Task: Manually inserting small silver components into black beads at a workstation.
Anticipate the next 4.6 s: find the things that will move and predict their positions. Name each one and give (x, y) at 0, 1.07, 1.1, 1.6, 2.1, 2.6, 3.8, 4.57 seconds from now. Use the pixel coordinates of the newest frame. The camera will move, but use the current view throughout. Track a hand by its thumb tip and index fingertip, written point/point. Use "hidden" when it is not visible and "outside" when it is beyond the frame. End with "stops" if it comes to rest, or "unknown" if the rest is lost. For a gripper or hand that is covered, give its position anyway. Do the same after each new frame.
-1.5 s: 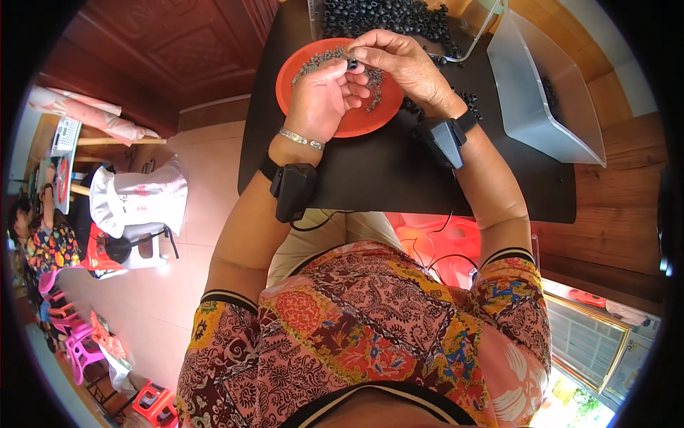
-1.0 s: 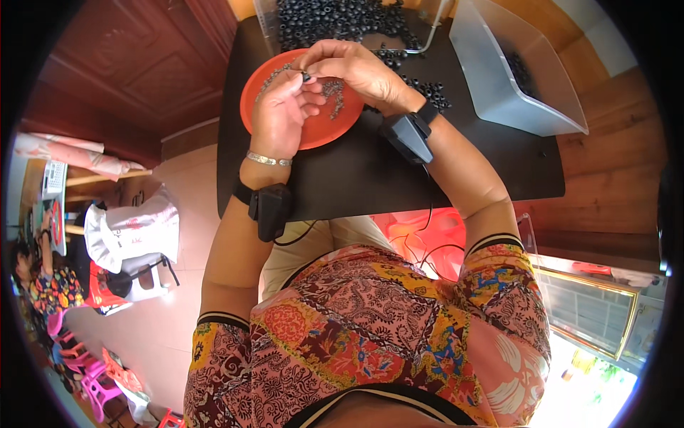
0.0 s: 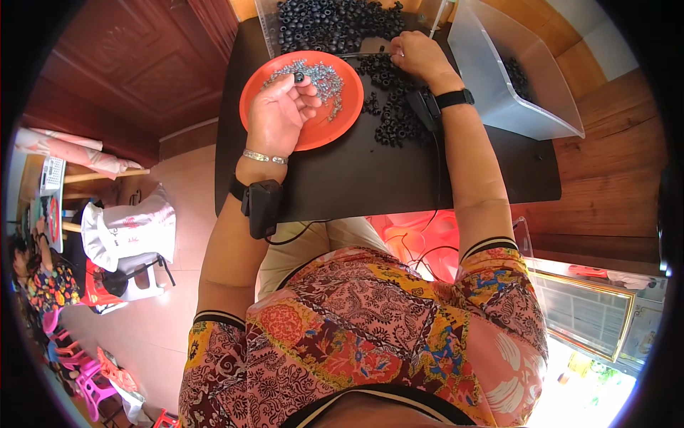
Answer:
left hand: (288, 76)/(302, 83) (288, 73)/(306, 77) (286, 72)/(306, 76) (279, 70)/(299, 72) (292, 72)/(311, 76) (287, 71)/(307, 70) (287, 73)/(311, 66) (287, 74)/(303, 71)
right hand: (397, 54)/(393, 49) (323, 73)/(312, 71) (322, 73)/(310, 70) (316, 67)/(307, 63) (315, 71)/(305, 66) (308, 82)/(299, 66) (308, 82)/(300, 66) (306, 87)/(300, 63)

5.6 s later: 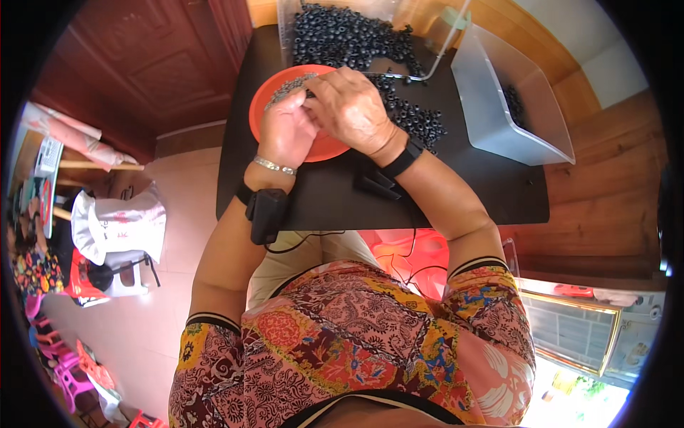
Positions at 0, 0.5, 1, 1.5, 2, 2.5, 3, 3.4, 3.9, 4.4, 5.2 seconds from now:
left hand: (300, 88)/(315, 82) (297, 87)/(318, 86) (299, 88)/(318, 98) (305, 90)/(321, 100) (306, 91)/(323, 100) (305, 91)/(322, 101) (312, 87)/(334, 93) (308, 88)/(329, 91) (315, 91)/(326, 100) stops
right hand: (314, 105)/(310, 84) (333, 74)/(336, 63) (454, 25)/(457, 22) (414, 83)/(416, 77) (401, 69)/(400, 60) (387, 89)/(389, 80) (337, 93)/(323, 72) (327, 100)/(318, 85) (333, 93)/(327, 87) (333, 88)/(331, 83) (330, 96)/(325, 88)

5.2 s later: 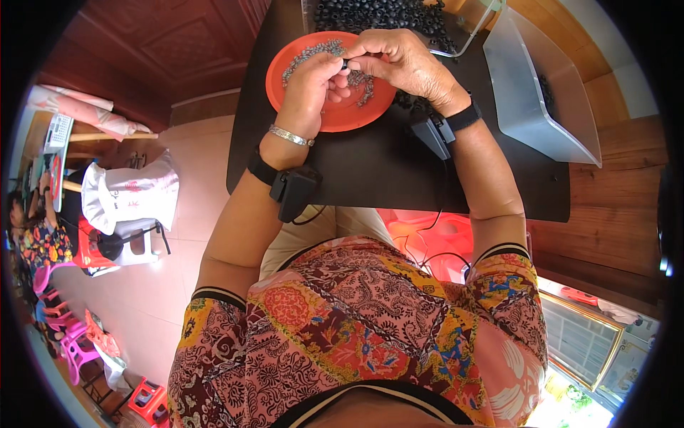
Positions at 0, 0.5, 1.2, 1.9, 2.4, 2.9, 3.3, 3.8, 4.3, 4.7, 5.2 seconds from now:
black bead: (345, 63) (351, 71) (347, 72) (329, 58) (320, 53) (334, 58) (340, 60) (339, 60) (326, 51) (335, 57) (335, 56)
small silver component: hidden hidden hidden hidden hidden (355, 47) (339, 54) hidden hidden hidden hidden
left hand: (337, 59)/(346, 69) (344, 65)/(351, 77) (340, 65)/(348, 77) (321, 52)/(332, 63) (311, 51)/(327, 59) (325, 54)/(341, 65) (330, 58)/(347, 63) (327, 55)/(345, 62) (315, 49)/(333, 58) (323, 54)/(341, 63) (322, 53)/(340, 63)
right hand: (353, 64)/(348, 55) (359, 71)/(355, 66) (359, 74)/(354, 67) (379, 61)/(375, 55) (365, 87)/(357, 84) (362, 45)/(354, 42) (345, 54)/(339, 48) (349, 60)/(342, 51) (372, 67)/(367, 60) (359, 56)/(353, 51) (358, 49)/(346, 44)

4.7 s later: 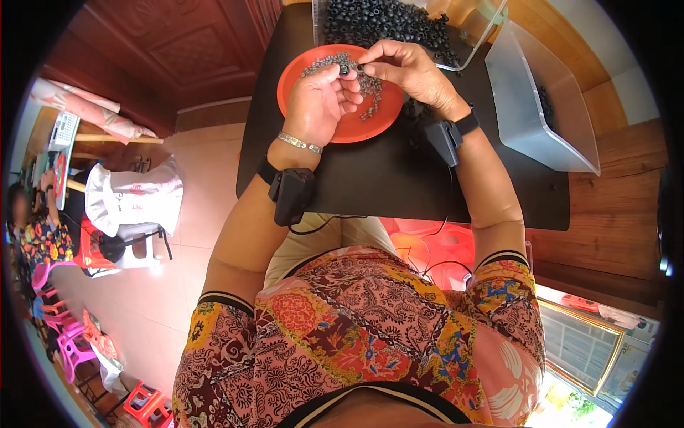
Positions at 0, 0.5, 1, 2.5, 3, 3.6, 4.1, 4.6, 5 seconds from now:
black bead: (344, 70) (344, 69) (348, 71) (346, 70) (345, 71) (339, 75) (527, 12) hidden hidden
right hand: (367, 69)/(361, 64) (366, 62)/(355, 57) (357, 69)/(348, 59) (356, 66)/(346, 60) (346, 84)/(350, 63) (341, 83)/(339, 69) (519, 12)/(529, 8) (448, 64)/(452, 60) (431, 73)/(434, 66)

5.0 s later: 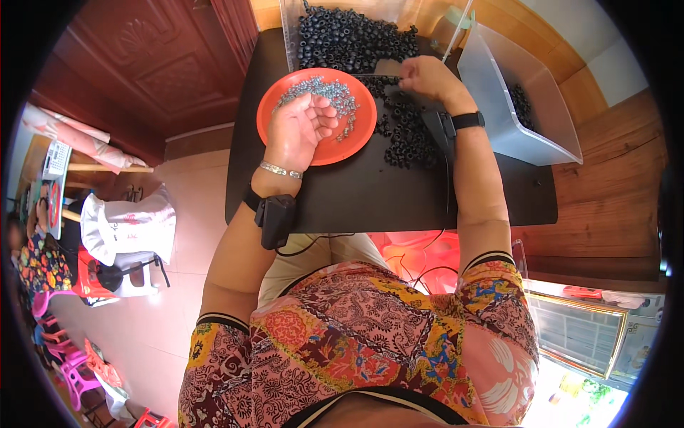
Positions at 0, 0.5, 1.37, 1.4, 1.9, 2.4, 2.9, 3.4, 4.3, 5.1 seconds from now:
black bead: hidden (326, 98) (322, 94) (322, 94) (319, 95) (323, 93) (286, 87) (284, 86) (304, 91) (309, 98)
left hand: (306, 94)/(322, 104) (316, 96)/(333, 102) (311, 94)/(329, 92) (311, 93)/(328, 91) (309, 93)/(327, 91) (311, 92)/(326, 94) (277, 87)/(293, 88) (274, 86)/(292, 88) (294, 91)/(311, 94) (300, 95)/(312, 93)
right hand: (404, 86)/(406, 79) (336, 104)/(328, 92) (330, 105)/(326, 88) (331, 105)/(327, 88) (330, 101)/(326, 87) (333, 98)/(328, 85) (329, 119)/(320, 113) (331, 116)/(324, 114) (320, 87)/(317, 89) (320, 99)/(318, 88)

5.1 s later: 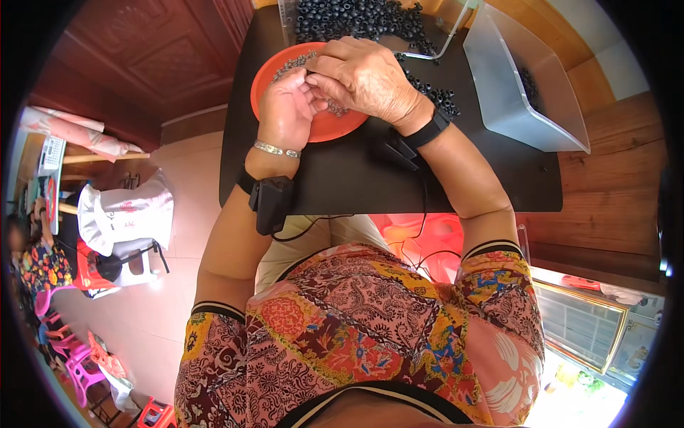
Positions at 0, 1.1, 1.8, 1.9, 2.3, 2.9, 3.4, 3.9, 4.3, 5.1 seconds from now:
black bead: (308, 73) (308, 70) (315, 70) (321, 69) (323, 68) (309, 61) (310, 66) (314, 65) (309, 64) (314, 67)
small black ring: hidden hidden (367, 35) (353, 36) (330, 51) hidden hidden hidden hidden hidden
left hand: (299, 70)/(311, 68) (299, 67)/(313, 75) (303, 67)/(320, 75) (308, 67)/(326, 74) (309, 67)/(328, 72) (295, 60)/(316, 63) (297, 63)/(317, 63) (302, 64)/(322, 64) (297, 64)/(313, 61) (301, 63)/(319, 60)
right hand: (320, 74)/(317, 62) (396, 60)/(391, 56) (375, 34)/(363, 28) (361, 35)/(346, 29) (337, 48)/(324, 45) (324, 53)/(315, 48) (327, 64)/(314, 59) (316, 60)/(312, 56) (317, 76)/(309, 55) (322, 75)/(312, 60)

